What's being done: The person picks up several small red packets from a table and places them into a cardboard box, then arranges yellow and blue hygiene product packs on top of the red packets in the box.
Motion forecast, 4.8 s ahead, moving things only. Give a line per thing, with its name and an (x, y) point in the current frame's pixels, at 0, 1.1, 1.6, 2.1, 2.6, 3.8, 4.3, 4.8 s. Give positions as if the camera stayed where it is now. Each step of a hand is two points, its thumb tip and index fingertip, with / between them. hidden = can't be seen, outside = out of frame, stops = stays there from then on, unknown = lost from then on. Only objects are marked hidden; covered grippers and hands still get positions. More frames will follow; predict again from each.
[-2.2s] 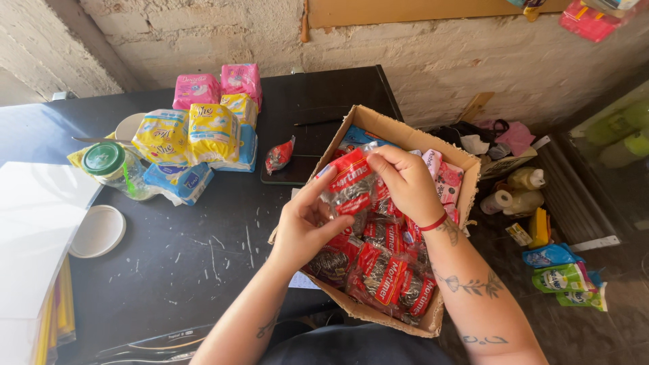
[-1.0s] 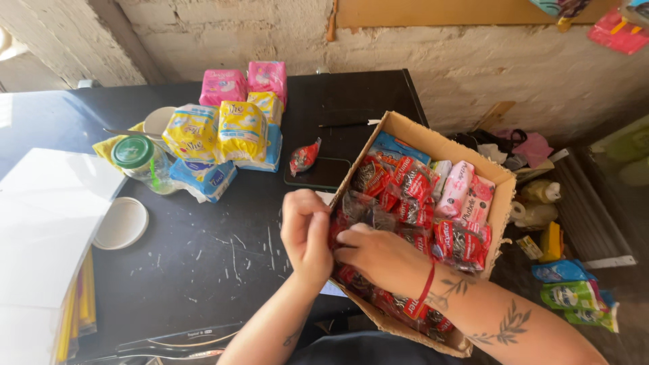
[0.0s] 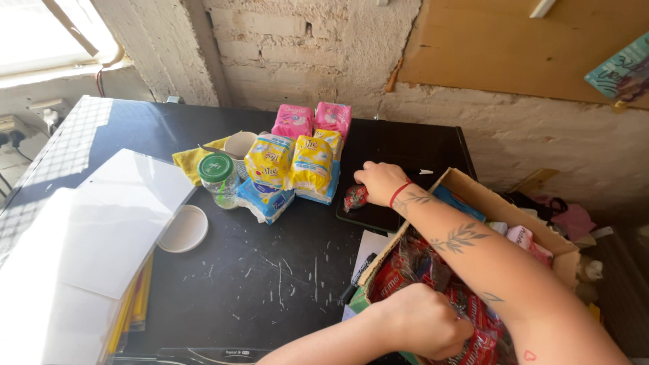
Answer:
red steel scourer packet: (355, 197) (440, 188) (442, 216) (455, 238) (458, 239) (468, 251) (458, 220) (461, 227)
left hand: (458, 333)/(444, 330) (423, 220)/(396, 190) (434, 234)/(438, 189) (437, 230)/(441, 203) (461, 254)/(449, 213) (456, 260)/(443, 244) (446, 238)/(436, 249) (446, 248)/(434, 242)
right hand: (367, 194)/(359, 184) (465, 199)/(461, 190) (456, 207)/(463, 176) (476, 210)/(457, 213) (486, 202)/(479, 223) (465, 224)/(468, 198) (479, 215)/(480, 212) (489, 208)/(481, 202)

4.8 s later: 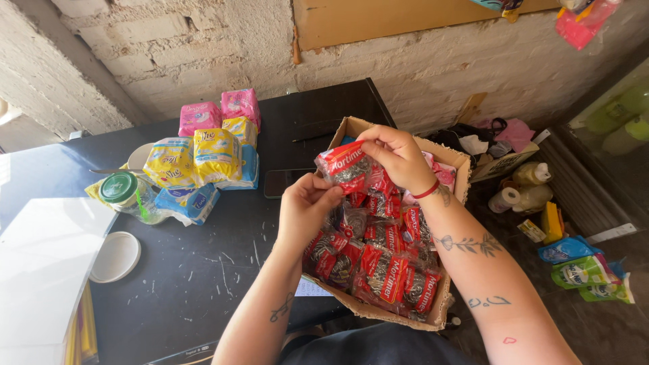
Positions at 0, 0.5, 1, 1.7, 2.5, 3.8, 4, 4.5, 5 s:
red steel scourer packet: (345, 167) (348, 184) (332, 174) (330, 184) (337, 164) (333, 187) (328, 183) stops
left hand: (342, 191)/(333, 190) (330, 180)/(329, 189) (297, 172)/(306, 184) (298, 171)/(303, 174) (311, 181)/(312, 168) (281, 205)/(264, 196) (268, 207)/(262, 201) (285, 214)/(279, 188) (294, 202)/(300, 157)
right hand: (358, 142)/(351, 139) (355, 157)/(350, 163) (352, 156)/(355, 170) (351, 187)/(363, 194) (356, 142)/(354, 149) (333, 188)/(343, 165) (373, 162)/(378, 148) (488, 238)/(487, 241) (498, 302)/(498, 303)

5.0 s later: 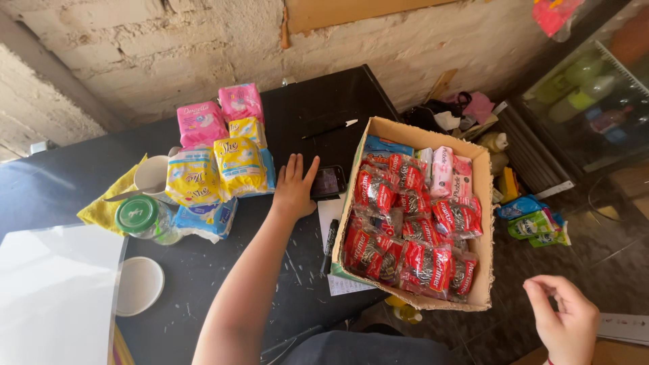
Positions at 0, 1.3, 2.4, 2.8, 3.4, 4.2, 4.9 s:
yellow She pad pack: (239, 166) (239, 166) (409, 269) (413, 271) (399, 245) (381, 140) (373, 142)
left hand: (313, 202)/(317, 157) (254, 201)/(248, 187) (402, 297)/(401, 304) (423, 296)/(402, 215) (410, 254)/(397, 205) (396, 245)/(393, 231) (399, 248)/(397, 240)
right hand: (530, 283)/(530, 284) (511, 283)/(511, 289) (442, 293)/(458, 226) (411, 283)/(426, 237) (401, 272)/(412, 215) (378, 165)/(391, 120) (361, 164)/(366, 122)

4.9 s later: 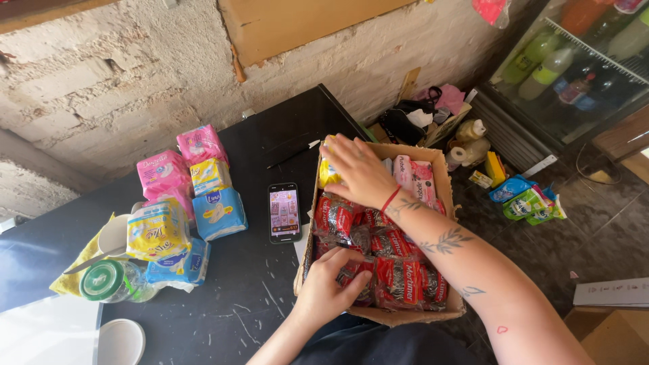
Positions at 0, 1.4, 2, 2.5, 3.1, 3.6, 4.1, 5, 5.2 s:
yellow She pad pack: (157, 230) (300, 276) (410, 202) (377, 164) stops
yellow She pad pack: (210, 175) (210, 175) (210, 175) (210, 175) (210, 175) (210, 175) (210, 175) (208, 190) (210, 192)
left hand: (366, 271)/(365, 262) (285, 308)/(275, 281) (366, 268)/(356, 231) (377, 281)/(376, 256) (371, 269)/(373, 255) (362, 248)/(345, 210) (272, 257)/(265, 246) (243, 302)/(229, 283) (243, 297)/(227, 279)
right hand: (323, 189)/(319, 147) (334, 351)/(314, 292) (432, 239)/(420, 167) (378, 188)/(377, 138) (358, 190)/(379, 136) (349, 191)/(369, 146) (286, 198)/(276, 175) (223, 207)/(204, 174) (229, 209)/(206, 177)

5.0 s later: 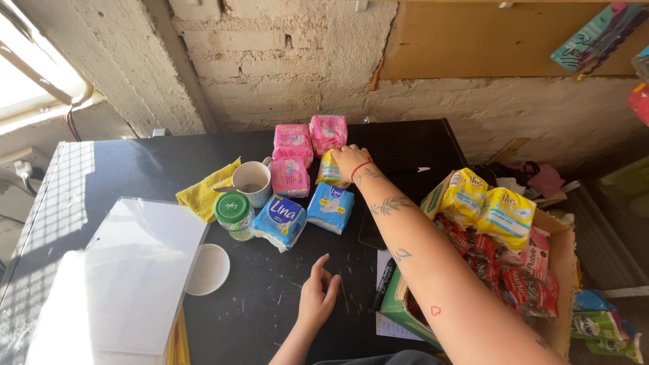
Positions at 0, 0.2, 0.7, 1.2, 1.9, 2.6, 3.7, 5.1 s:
yellow She pad pack: (332, 168) (334, 171) (356, 142) (611, 208) (549, 231) (566, 236) stops
light blue Lina pad pack: (330, 208) (330, 208) (330, 208) (330, 208) (330, 208) (330, 208) (478, 216) (462, 224)
left hand: (336, 276)/(329, 255) (336, 273)/(328, 250) (339, 267)/(326, 243) (431, 303)/(430, 289) (475, 329)/(480, 293) (420, 274)/(417, 262) (494, 258)/(488, 206) (440, 302)/(437, 293)
right hand: (338, 188)/(335, 154) (343, 192)/(337, 158) (349, 165)/(358, 112) (596, 235)/(634, 175) (551, 249)/(559, 202) (538, 239)/(589, 199) (506, 222)/(509, 198) (449, 245)/(464, 212)

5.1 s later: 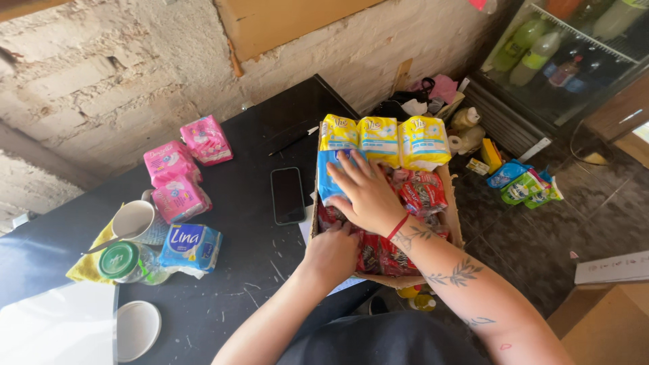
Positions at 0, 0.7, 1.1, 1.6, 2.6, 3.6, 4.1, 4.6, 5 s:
blue Lina pad pack with large logo: (190, 247) (188, 245) (219, 247) (371, 258) (388, 179) (381, 185) (393, 183) stops
pink pad pack: (180, 200) (180, 200) (180, 200) (180, 200) (180, 200) (180, 200) (182, 196) (357, 224) (439, 246)
left hand: (358, 247)/(354, 240) (210, 250)/(176, 239) (237, 256)/(199, 246) (335, 269)/(368, 239) (354, 244)/(357, 223) (250, 221)/(246, 209) (199, 208)/(201, 207) (333, 257)/(342, 250) (417, 271)/(423, 262)
right hand: (330, 198)/(325, 163) (348, 268)/(329, 225) (325, 290)/(314, 273) (368, 288)/(372, 226) (387, 198)/(386, 158) (365, 216)/(357, 149) (405, 230)/(397, 186) (405, 288)/(423, 226) (423, 285)/(433, 207)

